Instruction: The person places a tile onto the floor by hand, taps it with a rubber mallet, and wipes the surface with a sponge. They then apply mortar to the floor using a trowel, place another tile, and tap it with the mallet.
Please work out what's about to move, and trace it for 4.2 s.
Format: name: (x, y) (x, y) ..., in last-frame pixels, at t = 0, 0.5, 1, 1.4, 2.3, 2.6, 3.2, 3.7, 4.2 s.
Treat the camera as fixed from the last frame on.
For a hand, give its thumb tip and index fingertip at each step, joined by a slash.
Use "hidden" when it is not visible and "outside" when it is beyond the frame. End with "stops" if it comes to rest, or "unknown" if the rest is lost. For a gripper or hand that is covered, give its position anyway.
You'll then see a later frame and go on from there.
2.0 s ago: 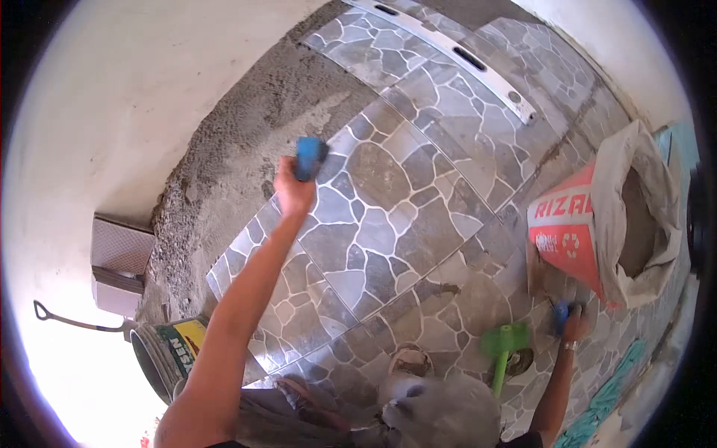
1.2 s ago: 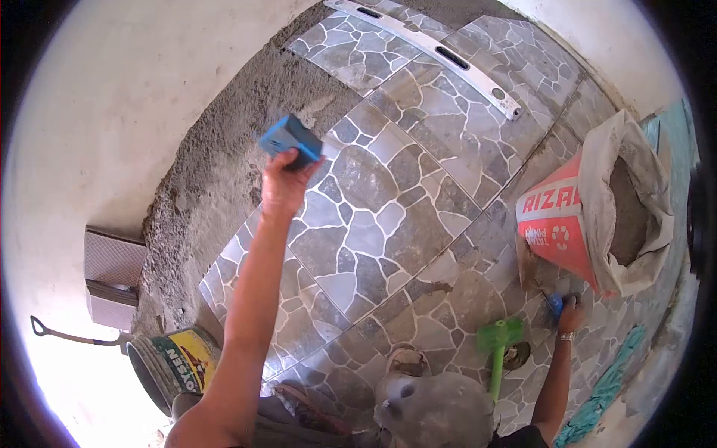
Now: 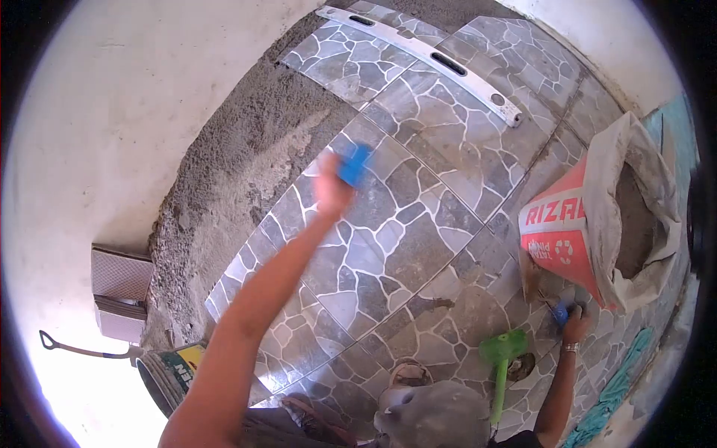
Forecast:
blue sponge: (354, 165) (316, 94) (130, 375) hidden hidden hidden hidden hidden hidden
trowel with blue handle: (546, 299) (547, 302) (553, 295) (535, 296) (360, 167) (323, 154) (337, 148) (321, 169) (266, 246)
left hand: (351, 172)/(346, 164) (306, 103)/(301, 95) (132, 375)/(132, 371) (173, 385)/(178, 383) (146, 368)/(157, 363) (152, 368)/(157, 368) stops
right hand: (578, 307)/(575, 305) (577, 306)/(576, 304) (577, 302)/(576, 299) (539, 312)/(551, 298) (356, 174)/(383, 182) (316, 153)/(322, 160) (327, 140)/(330, 151) (308, 164)/(311, 171) (253, 237)/(264, 237)

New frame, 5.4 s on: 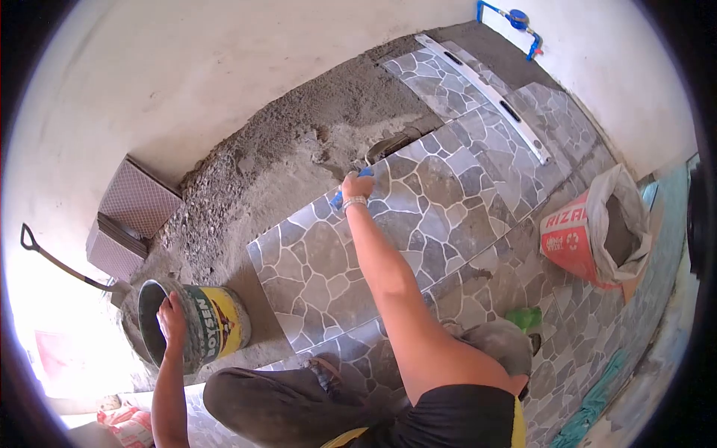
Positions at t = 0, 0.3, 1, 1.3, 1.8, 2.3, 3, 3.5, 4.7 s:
trowel with blue handle: (367, 168) (364, 174) (401, 153) (401, 149) (396, 149) (378, 157) (322, 148) (436, 176) (536, 256)
left hand: (171, 293)/(174, 302) (172, 293)/(173, 302) (172, 293)/(174, 302) (172, 293)/(173, 304) (172, 294)/(174, 305) (171, 293)/(174, 305) (171, 293)/(172, 301) (164, 299)/(171, 302) (371, 239)/(377, 232)
right hand: (355, 172)/(367, 181) (349, 175)/(356, 180) (389, 149)/(404, 159) (385, 151)/(397, 154) (389, 151)/(397, 159) (367, 161)/(377, 168) (315, 157)/(324, 158) (451, 180)/(458, 169) (498, 364)/(505, 359)

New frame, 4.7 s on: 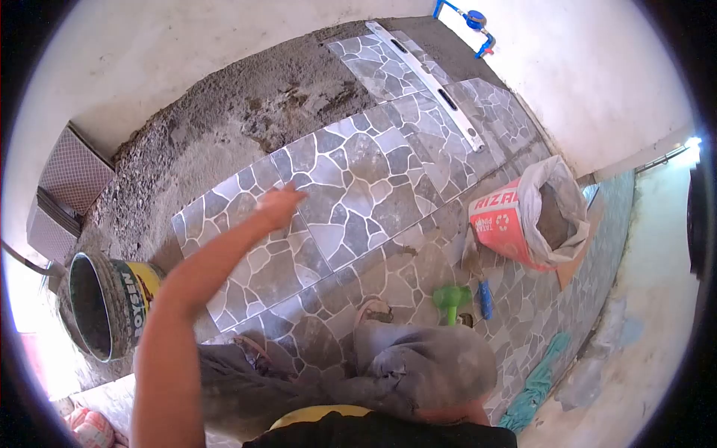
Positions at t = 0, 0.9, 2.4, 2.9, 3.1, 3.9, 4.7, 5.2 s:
green rubber mallet: (451, 302) (468, 260) (399, 112) (391, 129) (395, 113) (402, 128) (385, 147) (392, 128)
left hand: (293, 210)/(299, 203) (324, 136)/(318, 132) (348, 212)/(354, 168) (348, 212)/(357, 165) stops
right hand: (429, 342)/(436, 337) (456, 282)/(455, 284) (398, 150)/(392, 166) (391, 161)/(393, 171) (399, 152)/(395, 167) (395, 163)/(397, 175) (390, 177)/(392, 193) (394, 164)/(392, 175)

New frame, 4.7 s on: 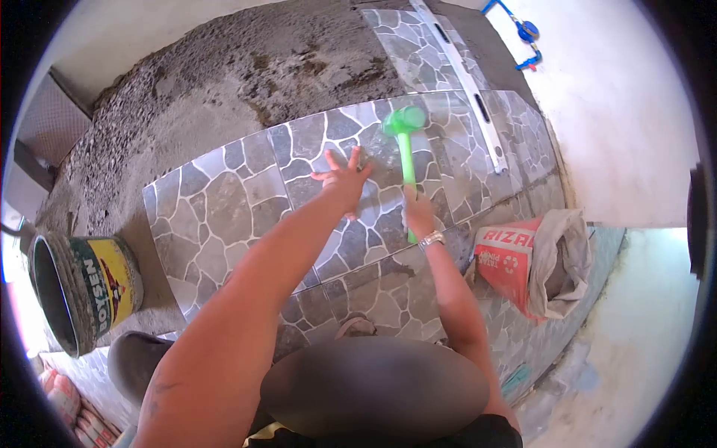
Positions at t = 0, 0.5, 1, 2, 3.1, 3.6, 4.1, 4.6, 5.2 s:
green rubber mallet: (406, 148) (432, 138) (416, 139) (406, 154) (441, 176) (466, 194) (438, 193) (462, 151) (418, 147)
right hand: (407, 188)/(403, 204) (423, 185)/(414, 193) (418, 185)/(414, 198) (409, 191)/(412, 196) (437, 221)/(429, 234) (441, 236)/(429, 249) (433, 236)/(426, 248) (439, 199)/(430, 210) (419, 188)/(415, 201)

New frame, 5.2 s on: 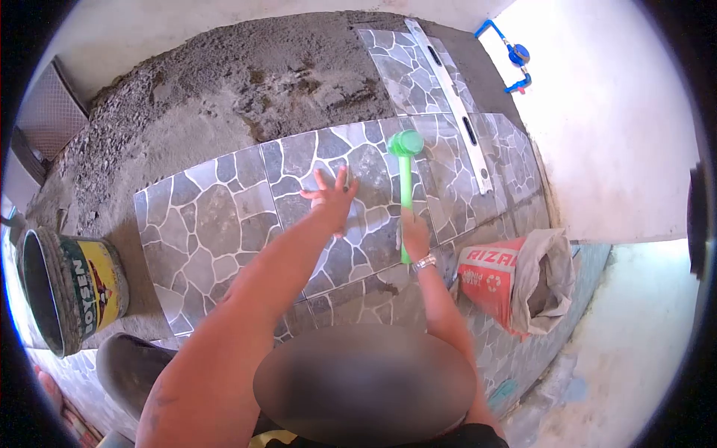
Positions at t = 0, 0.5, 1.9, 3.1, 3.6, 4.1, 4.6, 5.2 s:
green rubber mallet: (406, 169) (390, 163) (429, 180) (433, 210) (413, 225) (381, 241) (380, 261) (420, 227)
left hand: (335, 234)/(355, 182) (337, 232)/(350, 181) (336, 237)/(349, 184) (331, 235)/(353, 187) (311, 231)/(340, 190) (313, 230)/(339, 188) (305, 240)/(334, 193) (305, 238)/(333, 193)
right hand: (404, 209)/(400, 222) (391, 205)/(390, 217) (400, 229)/(403, 230) (421, 254)/(412, 259) (403, 274)/(392, 279) (391, 276)/(394, 277) (387, 298)/(386, 307) (393, 275)/(386, 286)

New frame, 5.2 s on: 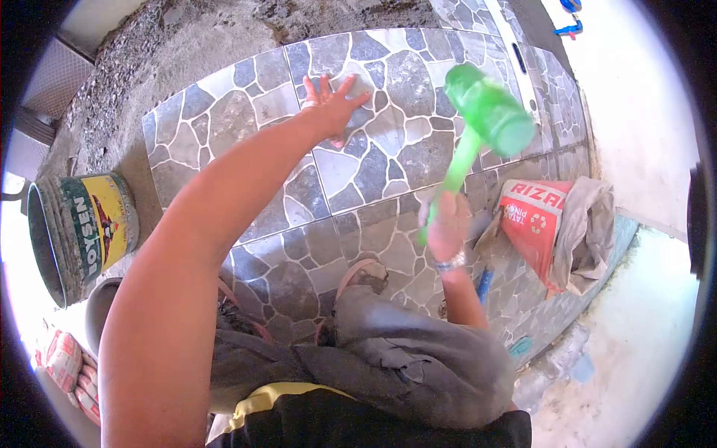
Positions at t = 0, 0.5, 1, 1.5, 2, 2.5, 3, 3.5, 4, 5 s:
green rubber mallet: (473, 137) (410, 154) (449, 134) (435, 148) (412, 157) (421, 157) (397, 167) (413, 131) (395, 154) (404, 129)
right hand: (438, 190)/(428, 204) (412, 197)/(411, 208) (432, 199)/(420, 210) (429, 193)/(427, 200) (426, 197)/(428, 201) (414, 210)/(408, 220) (405, 209)/(405, 217) (417, 192)/(407, 196) (400, 198)/(401, 204) (419, 177)/(419, 177)

